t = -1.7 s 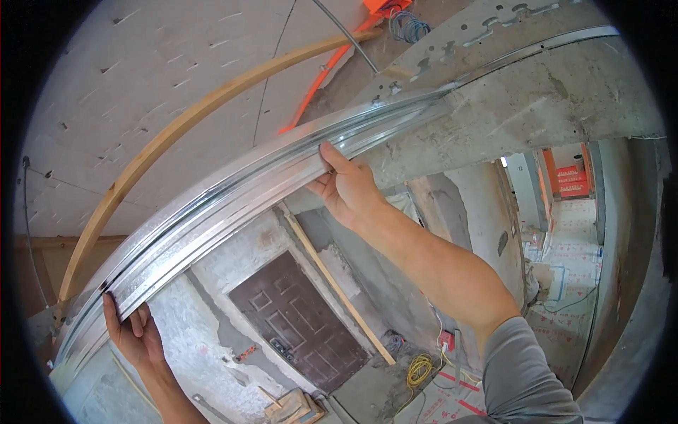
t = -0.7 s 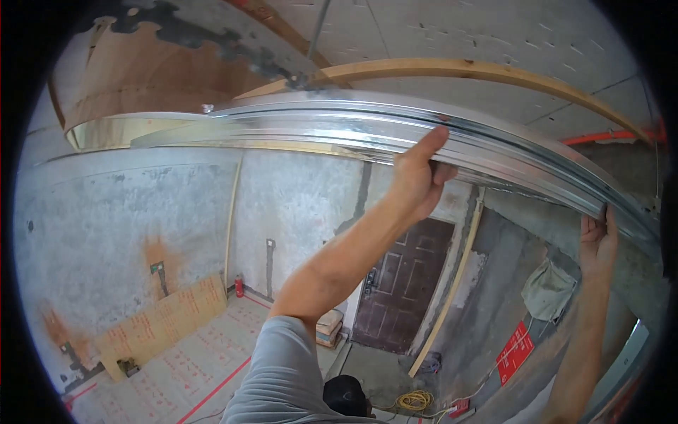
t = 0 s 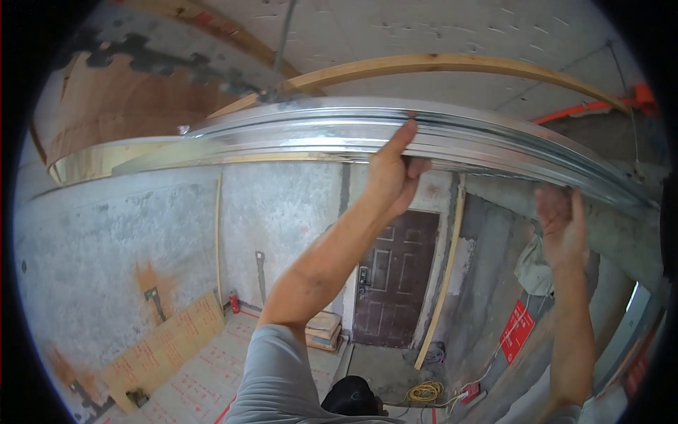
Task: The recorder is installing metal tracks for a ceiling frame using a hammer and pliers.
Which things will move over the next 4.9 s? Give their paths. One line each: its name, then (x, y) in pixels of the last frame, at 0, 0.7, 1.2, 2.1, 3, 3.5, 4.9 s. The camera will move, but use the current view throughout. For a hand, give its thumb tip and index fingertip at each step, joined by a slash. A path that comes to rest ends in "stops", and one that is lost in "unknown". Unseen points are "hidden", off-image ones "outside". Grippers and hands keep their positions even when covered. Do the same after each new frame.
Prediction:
long silver metal channel: (408, 146) (450, 152) (436, 206) (427, 324) (421, 344) (422, 349) (372, 340)
left hand: (412, 124)/(417, 120) (401, 122)/(407, 113) (392, 189)/(406, 185) (356, 313)/(361, 321) (374, 333)/(376, 347) (380, 337)/(380, 348) (349, 332)/(352, 335)
right hand: (576, 190)/(561, 183) (501, 293)/(505, 285) outside (638, 155)/(654, 165) (636, 187)/(643, 175) (633, 196)/(647, 181) (552, 320)/(562, 317)

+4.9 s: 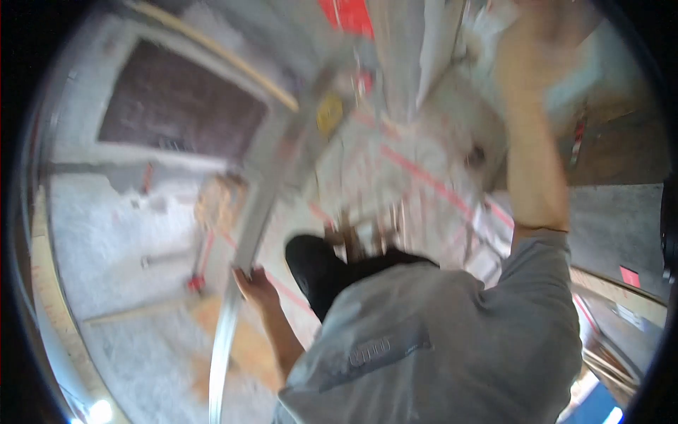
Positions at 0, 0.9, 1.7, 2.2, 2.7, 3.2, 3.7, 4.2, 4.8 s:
long silver metal channel: (252, 233) (268, 216) (251, 203) (240, 231) (230, 228) (228, 248) (217, 271) (176, 363) hidden
left hand: (236, 269)/(241, 263) (241, 261)/(244, 252) (245, 228)/(240, 222) (237, 255)/(235, 247) (229, 255)/(225, 245) (227, 258)/(221, 250) (218, 278)/(211, 268) (181, 375)/(158, 351) unknown
right hand: (478, 4)/outside (430, 250)/(429, 248) unknown

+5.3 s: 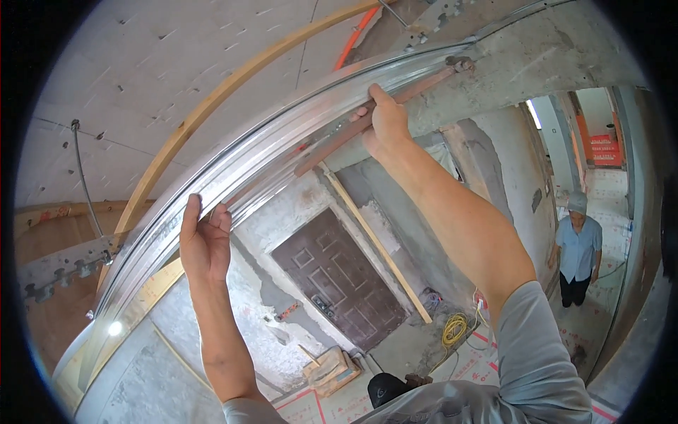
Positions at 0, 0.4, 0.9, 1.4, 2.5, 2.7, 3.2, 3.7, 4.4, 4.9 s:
long silver metal channel: (260, 159) (229, 184) (210, 197) (255, 170) (225, 186) (205, 202) (211, 194) (197, 207) (155, 246) (156, 244)
claw hammer with wooden handle: (387, 106) (383, 114) (385, 115) (397, 111) (404, 109) (383, 113) (392, 115) (412, 170) (166, 215) (162, 214)
left hand: (194, 200)/(199, 197) (202, 196)/(211, 188) (203, 186)/(211, 180) (194, 199)/(200, 193) (208, 189)/(219, 179) (197, 196)/(205, 188) (200, 190)/(208, 184) (201, 188)/(211, 182) (181, 192)/(198, 175) (191, 188)/(201, 176)
right hand: (373, 85)/(366, 90) (381, 85)/(377, 89) (389, 82)/(385, 88) (380, 89)/(377, 93) (398, 87)/(395, 89) (386, 86)/(383, 91) (393, 88)/(389, 90) (383, 165)/(379, 157) (143, 236)/(149, 221) (140, 232)/(146, 226)

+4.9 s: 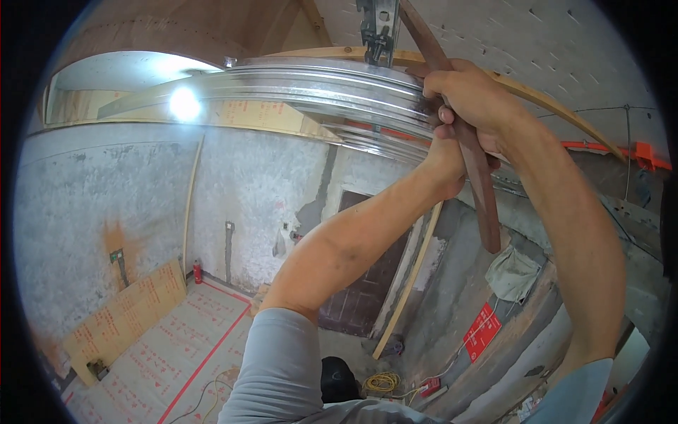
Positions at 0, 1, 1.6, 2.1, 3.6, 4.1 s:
long silver metal channel: (403, 106) (400, 173) (365, 312) (360, 332) (342, 358) (361, 372)
claw hammer with wooden handle: (458, 106) (429, 76) (455, 71) (516, 178) hidden hidden
left hand: (478, 120)/(490, 124) (451, 188)/(454, 186) (397, 315)/(400, 315) (385, 335)/(388, 338) (331, 345)/(332, 349) (356, 363)/(356, 367)
right hand: (427, 88)/(418, 88) (396, 28)/(396, 42) (391, 30)/(401, 36) (451, 77)/(449, 88) outside outside

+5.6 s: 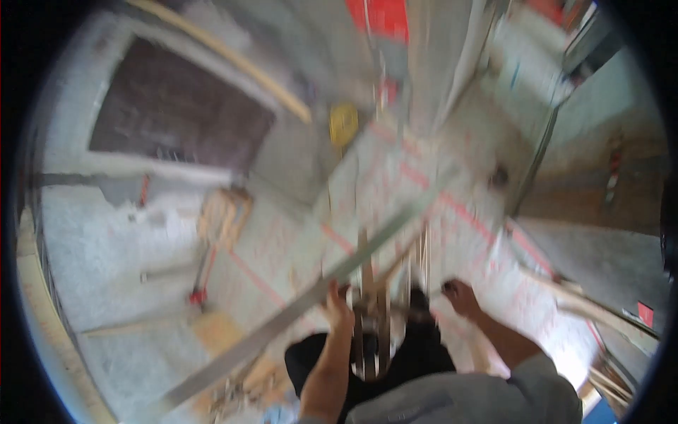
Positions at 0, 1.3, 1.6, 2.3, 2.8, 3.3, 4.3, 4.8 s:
long silver metal channel: (323, 286) (359, 251) (364, 256) (365, 256) (345, 259) (343, 266) (304, 324) (304, 330)
left hand: (332, 283)/(324, 278) (311, 290)/(322, 276) (320, 287)/(331, 292) (322, 284)/(334, 289) (326, 275)/(327, 269) (321, 283)/(325, 276) (346, 302)/(346, 292) (350, 308)/(349, 296)

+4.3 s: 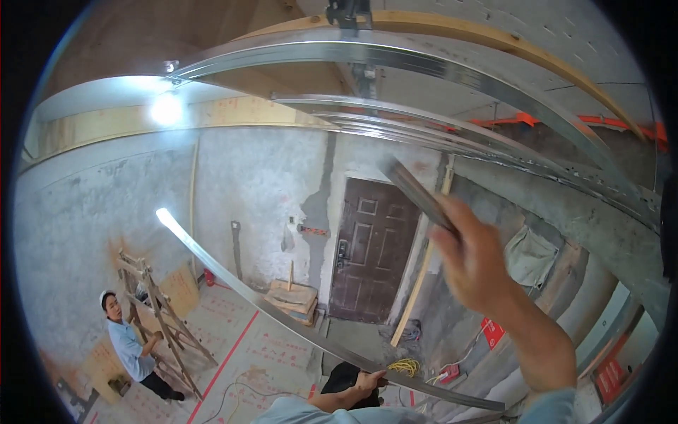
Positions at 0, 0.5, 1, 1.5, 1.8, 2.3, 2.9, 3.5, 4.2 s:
long silver metal channel: (350, 357) (350, 357) (349, 361) (349, 365) (347, 363) (345, 361) (514, 359) (381, 325) (376, 307)
silver metal pliers: (426, 201) (356, 83) (356, 66) (356, 64) (359, 76) (359, 66) (261, 205) (409, 350) outside
left hand: (385, 371)/(385, 371) (388, 371)/(389, 370) (382, 371)/(383, 369) (379, 370)/(379, 367) (379, 371)/(378, 367) (378, 370)/(379, 369) (382, 359)/(383, 353) (394, 330)/(394, 329) (376, 309)/(377, 307)
right hand: (435, 232)/(435, 206) (349, 104)/(337, 129) (339, 73)/(330, 94) (345, 58)/(328, 69) (372, 56)/(338, 77) (376, 42)/(349, 78) (272, 227)/(274, 245) (400, 357)/(401, 355) outside

